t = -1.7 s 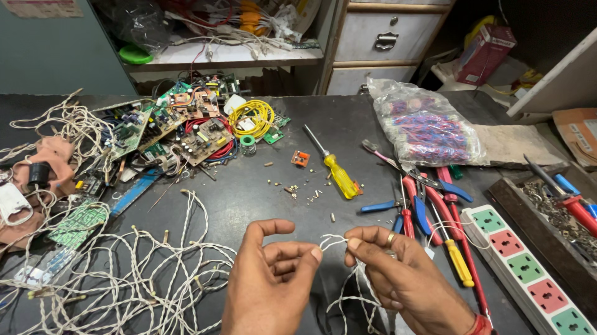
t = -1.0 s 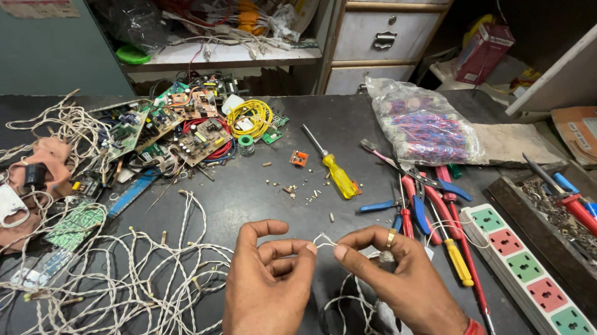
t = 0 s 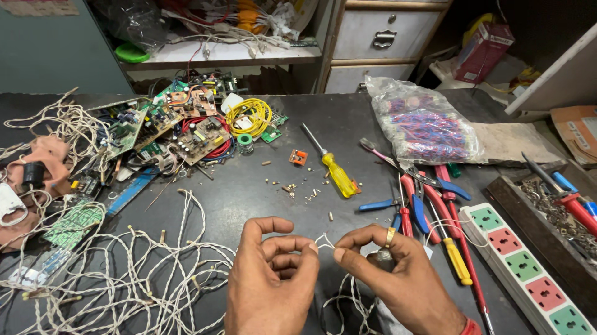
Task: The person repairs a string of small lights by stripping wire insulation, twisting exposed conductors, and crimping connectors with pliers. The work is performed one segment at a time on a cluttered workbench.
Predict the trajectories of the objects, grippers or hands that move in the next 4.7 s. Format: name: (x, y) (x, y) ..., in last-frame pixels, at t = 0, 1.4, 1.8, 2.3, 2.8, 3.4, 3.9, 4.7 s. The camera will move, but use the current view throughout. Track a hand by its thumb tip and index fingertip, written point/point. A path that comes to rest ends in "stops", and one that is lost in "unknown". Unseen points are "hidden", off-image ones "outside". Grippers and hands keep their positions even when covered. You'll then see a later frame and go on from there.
left hand: (316, 244)/(287, 223) (324, 243)/(308, 224) (323, 246)/(310, 222) (331, 242)/(308, 223) (328, 241)/(302, 221) (326, 244)/(296, 216) stops
right hand: (343, 259)/(343, 258) (342, 255)/(346, 259) (339, 248)/(341, 249) (346, 248)/(345, 250) (338, 247)/(338, 253) (338, 248)/(337, 252) stops

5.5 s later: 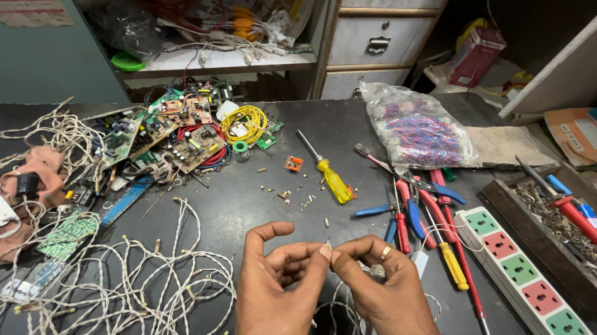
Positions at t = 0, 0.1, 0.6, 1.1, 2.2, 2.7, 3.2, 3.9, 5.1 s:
white twisted string-light wire: (341, 298) (342, 297) (341, 300) (343, 287) (341, 285) (341, 296) stops
clear-handled tester screwdriver: (377, 273) (377, 273) (377, 273) hidden (349, 229) (338, 225) stops
left hand: (327, 247)/(290, 225) (326, 246)/(290, 226) (324, 247)/(286, 226) (321, 246)/(280, 225) (318, 247)/(279, 227) (316, 249)/(280, 226) (317, 250)/(307, 224) (317, 246)/(318, 243) (320, 244)/(321, 245)
right hand: (338, 257)/(340, 259) (339, 259)/(339, 260) (334, 263)/(333, 260) (367, 254)/(352, 246) (352, 234)/(365, 239) (335, 264)/(327, 257) stops

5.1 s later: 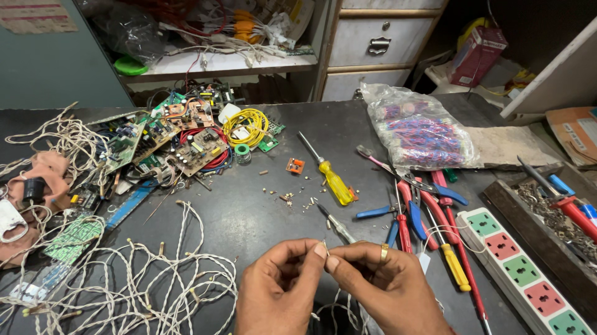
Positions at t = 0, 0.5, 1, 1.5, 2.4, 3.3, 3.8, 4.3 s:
left hand: (322, 246)/(323, 246) (326, 250)/(326, 246) (309, 239)/(311, 241) (314, 275)/(316, 258) (319, 247)/(315, 235) (325, 253)/(326, 244) stops
right hand: (335, 267)/(327, 261) (343, 259)/(337, 248) (341, 263)/(334, 253) (361, 254)/(345, 252) (344, 259)/(338, 257) (340, 260)/(335, 266) stops

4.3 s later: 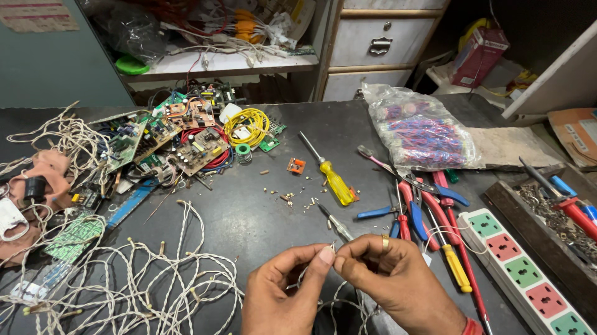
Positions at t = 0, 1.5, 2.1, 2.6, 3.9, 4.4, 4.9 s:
white twisted string-light wire: (340, 296) (341, 294) (351, 280) (347, 282) (338, 288) stops
blue-handled wire cutters: (387, 214) (387, 214) (387, 214) (393, 216) (363, 235) (362, 223) (356, 244)
left hand: (327, 256)/(329, 246) (327, 248)/(326, 246) (323, 249)/(318, 247) (323, 249)/(317, 245) (300, 237)/(294, 236) (301, 239)/(295, 239) (304, 238)/(300, 239)
right hand: (341, 264)/(338, 267) (340, 264)/(335, 264) (386, 238)/(405, 238) (392, 236)/(411, 242) (366, 227)/(361, 235) (372, 217)/(354, 211) (357, 246)/(351, 239)

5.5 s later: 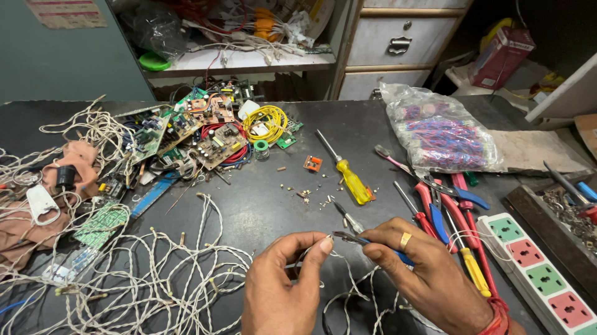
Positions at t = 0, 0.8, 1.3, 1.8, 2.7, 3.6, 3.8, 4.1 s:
left hand: (328, 238)/(322, 237) (329, 237)/(322, 238) (331, 240)/(326, 239) (335, 246)/(323, 242) (332, 247)/(315, 235) (335, 251)/(325, 238) (330, 243)/(322, 238) (328, 247)/(316, 236)
right hand: (370, 253)/(366, 240) (369, 253)/(366, 244) (371, 250)/(367, 246) (373, 248)/(369, 243) (372, 250)/(368, 244) (368, 250)/(364, 253) (369, 249)/(363, 249) (371, 245)/(360, 254)

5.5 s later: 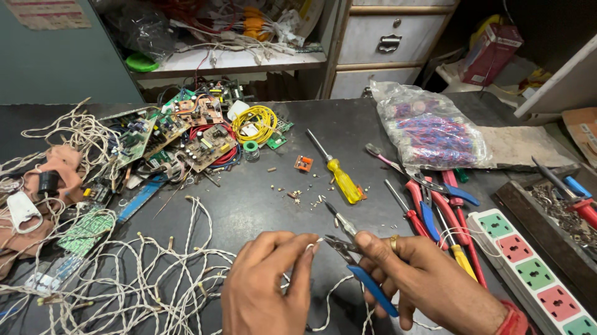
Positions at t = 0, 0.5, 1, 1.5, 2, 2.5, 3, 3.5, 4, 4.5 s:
blue-handled wire cutters: (360, 270) (367, 236) (364, 235) (363, 236) (362, 237) (362, 236) (361, 236) (360, 236) (361, 237) (363, 247)
left hand: (309, 253)/(309, 238) (303, 238)/(303, 226) (303, 241)/(304, 226) (305, 242)/(309, 234) (305, 247)/(306, 234) (307, 244)/(310, 238) (306, 245)/(309, 237) (307, 244)/(310, 238) (308, 242)/(311, 236) (304, 240)/(304, 231)
right hand: (369, 240)/(370, 283) (364, 256)/(364, 222) (361, 257)/(368, 210) (358, 259)/(365, 210) (358, 260)/(365, 213) (357, 259)/(365, 213) (360, 258)/(365, 214) (359, 258)/(366, 215) (359, 258)/(364, 217) (354, 272)/(355, 230)

